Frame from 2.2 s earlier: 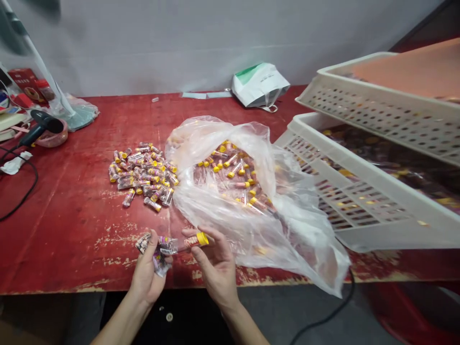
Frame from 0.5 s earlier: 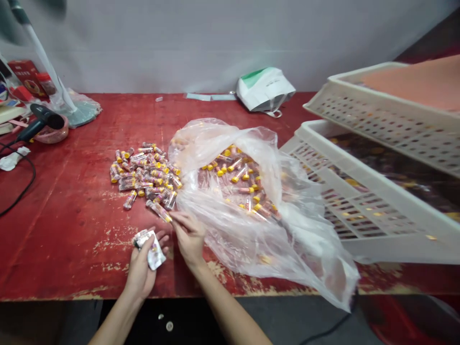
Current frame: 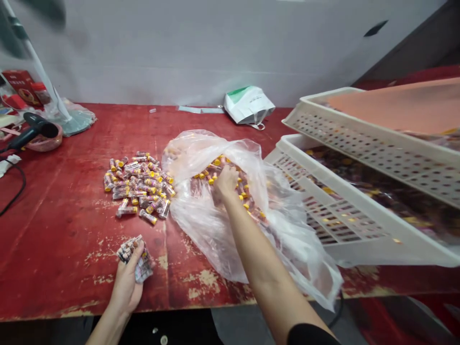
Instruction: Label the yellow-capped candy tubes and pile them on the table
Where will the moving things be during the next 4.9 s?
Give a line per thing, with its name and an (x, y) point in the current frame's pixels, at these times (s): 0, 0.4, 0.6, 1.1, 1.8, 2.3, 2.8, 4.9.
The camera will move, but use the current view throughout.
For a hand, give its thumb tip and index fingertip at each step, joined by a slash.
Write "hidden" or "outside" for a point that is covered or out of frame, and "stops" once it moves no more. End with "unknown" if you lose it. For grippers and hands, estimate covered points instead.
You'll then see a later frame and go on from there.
stack of printed label sleeves: (135, 257) (136, 256) (142, 253) (137, 263) (139, 266) (145, 270) (150, 274) hidden
yellow-capped candy tube: hidden hidden (209, 204) (169, 253) (170, 264) (174, 265) (167, 264) (418, 267)
left hand: (146, 243)/(142, 243) (147, 244)/(142, 243) (152, 240)/(147, 241) (145, 244)/(143, 250) (156, 255)/(150, 256) (159, 261)/(159, 265) (168, 270)/(167, 271) unknown
right hand: (217, 173)/(219, 170) (213, 174)/(218, 172) (199, 206)/(198, 206) (165, 255)/(165, 256) (188, 282)/(174, 260) (185, 287)/(179, 269) (179, 284)/(175, 263) (444, 259)/(457, 259)

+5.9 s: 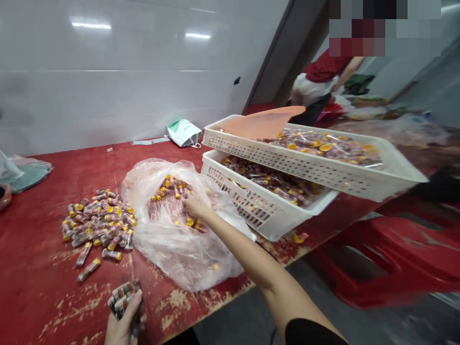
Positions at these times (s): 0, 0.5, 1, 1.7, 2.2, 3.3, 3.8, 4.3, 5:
stack of printed label sleeves: (126, 302) (125, 293) (111, 302) (115, 304) (113, 308) (110, 281) (103, 290) (101, 293) (105, 288)
yellow-capped candy tube: hidden (149, 277) (141, 290) (139, 294) (124, 293) (95, 270) stops
yellow-capped candy tube: hidden hidden hidden hidden hidden (158, 220) (140, 274) (134, 279) (150, 289)
left hand: (140, 290)/(136, 290) (134, 280)/(131, 279) (116, 284)/(119, 289) (127, 289)/(127, 292) (130, 297)/(130, 300) (117, 270)/(114, 267) (113, 276)/(106, 278) (116, 277)/(108, 274) (114, 269)/(108, 270)
right hand: (177, 204)/(177, 197) (134, 284)/(137, 282) (149, 295)/(143, 277) (155, 304)/(143, 289) (140, 302)/(129, 290) (144, 226)/(146, 223) (122, 277)/(126, 271) (120, 285)/(122, 273) (148, 293)/(146, 275)

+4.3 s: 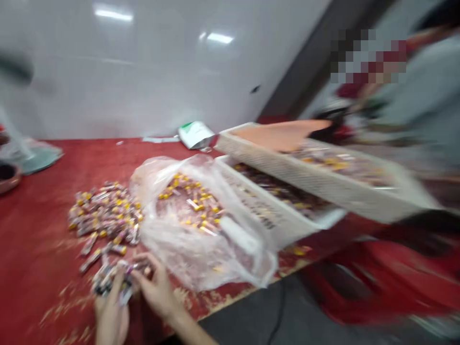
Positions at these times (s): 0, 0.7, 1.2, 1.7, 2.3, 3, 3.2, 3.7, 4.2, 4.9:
stack of printed label sleeves: (112, 281) (115, 276) (117, 289) (116, 293) (114, 286) (101, 280) (105, 288) (108, 296) (113, 300) (115, 293)
yellow-capped candy tube: (144, 270) (162, 279) (155, 284) (141, 285) (132, 274) (114, 255) stops
yellow-capped candy tube: hidden hidden hidden hidden hidden hidden (180, 219) (141, 284) (147, 289) (146, 286)
left hand: (127, 266)/(118, 263) (124, 259)/(119, 260) (128, 268)/(123, 268) (124, 277)/(121, 277) (123, 271)/(121, 272) (112, 268)/(107, 263) (116, 269)/(111, 269) (116, 278)/(115, 282) (120, 273)/(121, 280) (125, 274)/(122, 276)
right hand: (130, 275)/(132, 264) (157, 285)/(157, 268) (154, 290)/(151, 275) (153, 300)/(142, 278) (139, 276)/(134, 275) (170, 197)/(171, 195) (172, 203)/(175, 202) (125, 280)/(126, 284) (149, 295)/(142, 284) (161, 299)/(151, 280)

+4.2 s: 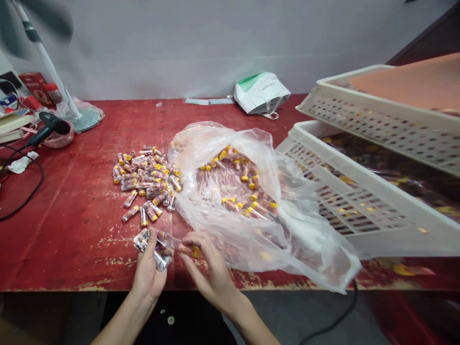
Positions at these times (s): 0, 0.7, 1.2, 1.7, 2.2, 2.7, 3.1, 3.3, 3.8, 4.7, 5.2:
stack of printed label sleeves: (152, 248) (154, 244) (156, 244) (159, 247) (144, 238) (154, 235) (144, 239) (146, 240) (154, 246) (149, 234) (154, 233)
yellow-capped candy tube: (187, 249) (186, 246) (179, 245) (173, 237) hidden hidden hidden hidden hidden hidden hidden
yellow-capped candy tube: hidden hidden hidden hidden hidden (191, 226) (176, 232) (197, 234) (181, 250) (163, 197) hidden
left hand: (158, 228)/(158, 235) (164, 230)/(160, 231) (171, 236)/(164, 231) (179, 243)/(170, 239) (156, 230)/(153, 223) (165, 225)/(159, 223) (154, 225)/(147, 226) (153, 225)/(148, 225) (164, 232)/(160, 229) (158, 225)/(155, 217) (165, 223)/(159, 221)
right hand: (187, 255)/(182, 243) (201, 262)/(194, 243) (196, 263)/(188, 239) (187, 245)/(181, 241) (212, 190)/(206, 184) (186, 224)/(186, 216) (175, 229)/(173, 223) (195, 234)/(191, 223) (191, 262)/(189, 250) (176, 202)/(173, 194) (221, 198)/(218, 197)

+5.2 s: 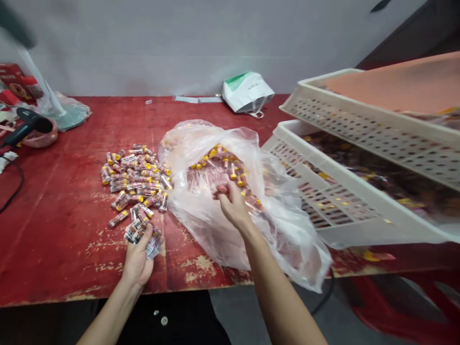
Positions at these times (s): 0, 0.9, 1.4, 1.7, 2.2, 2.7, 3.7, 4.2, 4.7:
stack of printed label sleeves: (143, 237) (138, 248) (140, 247) (136, 246) (137, 246) (140, 251) (146, 245) (135, 241) (130, 249)
yellow-capped candy tube: (222, 190) (175, 247) (168, 256) (168, 255) (178, 254) (170, 257) (155, 227) hidden hidden
left hand: (154, 226)/(148, 224) (142, 227)/(145, 233) (153, 237)/(148, 237) (153, 240)/(149, 236) (144, 231)/(145, 228) (148, 235)/(148, 234) (149, 228)/(148, 226) (147, 232)/(143, 229) (145, 236)/(138, 238)
right hand: (209, 198)/(207, 196) (174, 254)/(168, 237) (187, 267)/(169, 248) (185, 268)/(170, 252) (189, 264)/(184, 250) (187, 271)/(178, 253) (162, 230)/(157, 226) (234, 198)/(238, 196) (220, 202)/(215, 194)

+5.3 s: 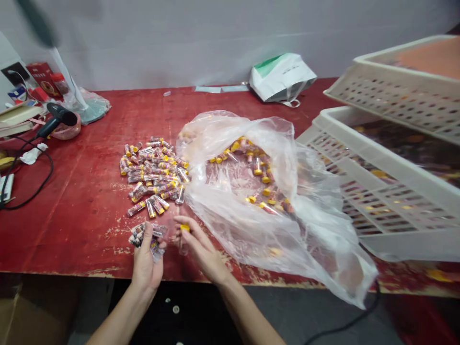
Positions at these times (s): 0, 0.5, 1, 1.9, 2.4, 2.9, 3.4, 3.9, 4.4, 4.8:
stack of printed label sleeves: (147, 238) (162, 247) (159, 243) (146, 226) (149, 232) (149, 231) (151, 232) (153, 233) (158, 236) (160, 236)
yellow-capped candy tube: (184, 235) (196, 241) (177, 240) hidden hidden hidden hidden hidden hidden hidden
yellow-capped candy tube: hidden hidden hidden hidden (190, 232) (195, 239) (202, 248) (202, 246) (196, 241) (189, 243)
left hand: (154, 224)/(152, 230) (167, 228)/(169, 232) (174, 234)/(171, 237) (156, 217)/(151, 216) (166, 222)/(157, 220) (158, 218)/(151, 217) (166, 222)/(157, 220) (163, 219)/(156, 218) (170, 223)/(161, 221) (175, 230)/(167, 225)
right hand: (184, 231)/(177, 227) (195, 244)/(198, 233) (189, 251)/(181, 241) (268, 187)/(272, 175) (169, 230)/(171, 230) unknown

